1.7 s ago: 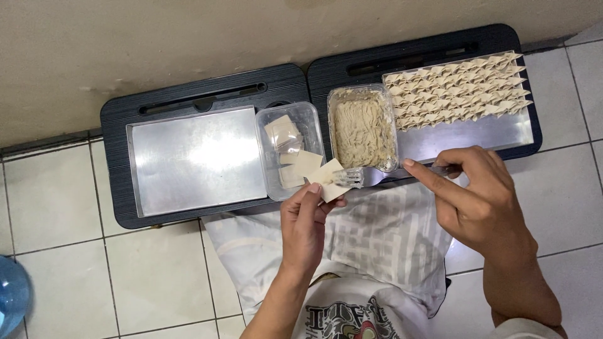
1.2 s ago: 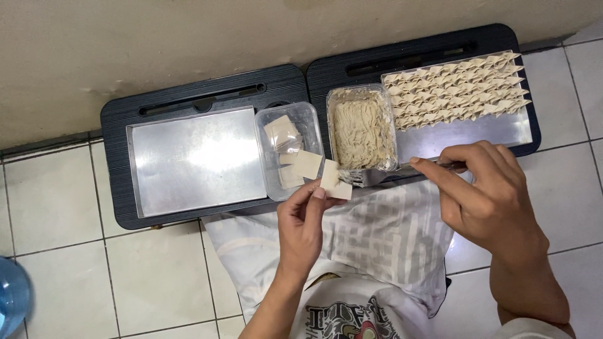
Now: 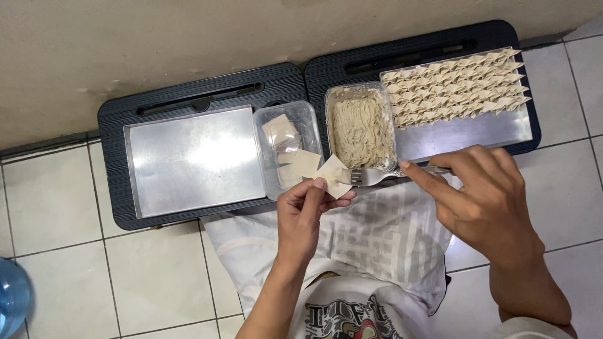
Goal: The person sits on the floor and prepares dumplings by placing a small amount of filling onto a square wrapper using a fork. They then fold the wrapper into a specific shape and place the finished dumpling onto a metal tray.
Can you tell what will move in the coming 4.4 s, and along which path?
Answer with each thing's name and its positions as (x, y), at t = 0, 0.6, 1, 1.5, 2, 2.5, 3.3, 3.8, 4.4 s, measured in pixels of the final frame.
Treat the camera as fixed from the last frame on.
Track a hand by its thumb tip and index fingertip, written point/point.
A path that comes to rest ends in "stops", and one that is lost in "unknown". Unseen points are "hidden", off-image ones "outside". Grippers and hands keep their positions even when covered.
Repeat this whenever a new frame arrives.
left hand: (323, 180)/(322, 209) (320, 182)/(334, 186) (324, 182)/(329, 205) (321, 182)/(341, 181) (319, 187)/(332, 208) (317, 188)/(337, 206) (322, 183)/(341, 200) (328, 188)/(340, 188) (329, 192)/(344, 204)
right hand: (462, 178)/(405, 163) (470, 181)/(412, 162) (463, 173)/(409, 162) (450, 173)/(402, 163) (462, 169)/(410, 164) (468, 161)/(412, 161) (467, 167)/(410, 164) (476, 172)/(416, 162) (474, 172)/(416, 163)

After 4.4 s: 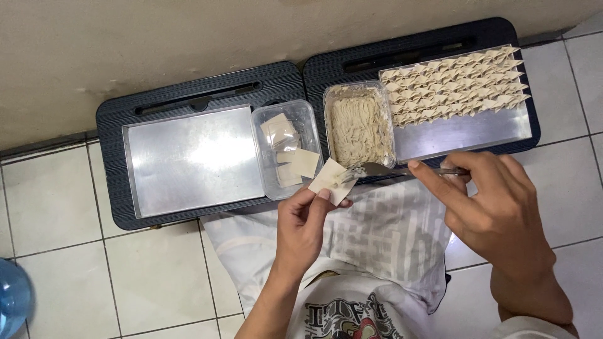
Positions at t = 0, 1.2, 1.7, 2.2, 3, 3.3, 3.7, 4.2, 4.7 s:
metal fork: (405, 171) (403, 183) (405, 177) (409, 172) (405, 173) (399, 175) (402, 180) (398, 148) (398, 153)
square dumpling wrapper: (333, 182) (333, 182) (331, 181) (334, 180) (332, 181) (331, 181) (326, 179) (321, 174) (327, 179)
left hand: (328, 191)/(343, 203) (320, 190)/(321, 220) (317, 191)/(326, 215) (330, 197)/(349, 195) (318, 189)/(344, 197) (318, 188)/(342, 193) (310, 184)/(317, 220) (304, 180)/(329, 176) (314, 180)/(329, 166)
right hand: (474, 170)/(415, 162) (470, 177)/(414, 177) (468, 178)/(412, 169) (482, 187)/(419, 166) (471, 178)/(418, 170) (463, 178)/(414, 170) (462, 178)/(417, 172) (444, 165)/(411, 144) (383, 175)/(390, 161)

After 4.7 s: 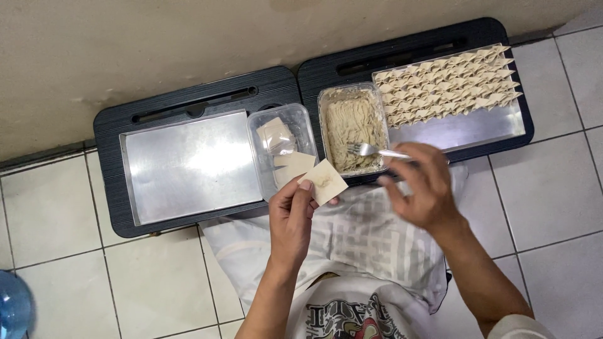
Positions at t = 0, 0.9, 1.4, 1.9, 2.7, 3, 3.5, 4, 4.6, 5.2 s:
left hand: (310, 183)/(325, 169) (324, 191)/(342, 192) (334, 196)/(339, 188) (331, 193)/(340, 190) (335, 192)/(338, 193) (331, 191)/(334, 195) (344, 192)/(343, 192) (333, 193)/(333, 196) (332, 189)/(332, 194) (339, 193)/(339, 197)
right hand: (379, 176)/(386, 162) (335, 193)/(338, 193) (339, 185)/(338, 190) (335, 183)/(333, 184) (339, 181)/(333, 179) (340, 180)/(334, 178) (342, 179)/(336, 174) (343, 180)/(336, 172) (339, 183)/(335, 169) (344, 180)/(343, 162)

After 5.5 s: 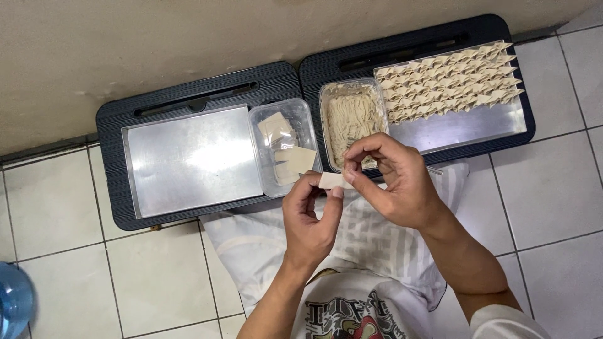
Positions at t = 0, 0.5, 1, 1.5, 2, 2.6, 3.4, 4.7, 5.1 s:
square dumpling wrapper: (335, 181) (331, 181) (329, 178) (335, 176) (340, 174) (335, 177) (343, 174) (346, 187) (349, 190)
left hand: (338, 185)/(339, 190) (335, 183)/(333, 188) (338, 177)/(340, 180) (346, 181)/(345, 184) (341, 179)/(340, 185) (341, 176)/(343, 178) (333, 181)/(331, 183) (332, 189)/(351, 191) (337, 189)/(354, 192)
right hand: (346, 174)/(347, 156) (344, 173)/(343, 152) (342, 171)/(341, 150) (347, 168)/(346, 147) (350, 166)/(350, 145) (348, 170)/(347, 151) (354, 164)/(351, 148) (354, 175)/(353, 163) (360, 179)/(358, 166)

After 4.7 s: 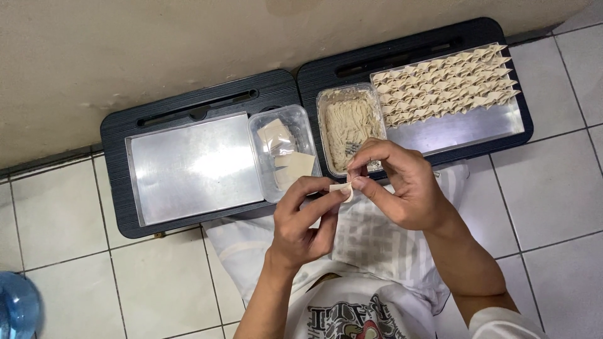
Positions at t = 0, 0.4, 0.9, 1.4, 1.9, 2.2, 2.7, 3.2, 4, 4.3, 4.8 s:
square dumpling wrapper: (343, 191) (346, 194) (351, 197) (348, 199) (344, 197) (339, 182) (324, 175) (322, 173) (319, 176) (319, 177) (316, 180)
left hand: (329, 194)/(347, 194) (334, 193)/(351, 195) (341, 195)/(346, 198) (340, 195)/(346, 198) (337, 193)/(338, 193) (345, 198)/(331, 193) (323, 183)/(315, 185) (321, 182)/(313, 183) (319, 184)/(310, 186) stops
right hand: (351, 179)/(350, 167) (356, 182)/(354, 170) (355, 188)/(352, 175) (350, 193)/(345, 183) (347, 192)/(342, 183) (347, 180)/(345, 162) (336, 179)/(343, 171) (337, 172)/(344, 170) (333, 177)/(341, 172) (329, 179)/(336, 170) (324, 190)/(326, 185)

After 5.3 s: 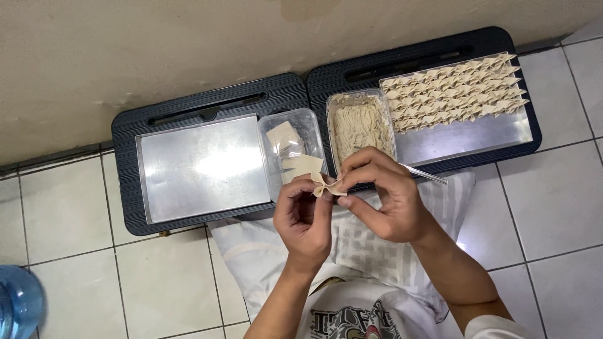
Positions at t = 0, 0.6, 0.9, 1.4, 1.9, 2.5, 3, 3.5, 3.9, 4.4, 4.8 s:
square dumpling wrapper: (327, 186) (323, 195) (326, 194) (328, 200) (331, 205) (332, 203) (332, 206) (336, 208) stops
left hand: (328, 189)/(320, 191) (326, 197)/(315, 198) (328, 194)/(320, 196) (329, 201)/(320, 200) (332, 207)/(325, 204) (325, 201)/(324, 199) (325, 203)/(324, 201) (330, 208)/(327, 202) stops
right hand: (336, 197)/(338, 189) (348, 195)/(335, 197) (340, 199)/(339, 206) (345, 200)/(339, 203) (341, 205)/(338, 206) (340, 203)/(343, 189) (338, 205)/(344, 187) (341, 205)/(347, 189) (341, 206)/(350, 188) (339, 209)/(348, 190) (339, 210)/(350, 191)

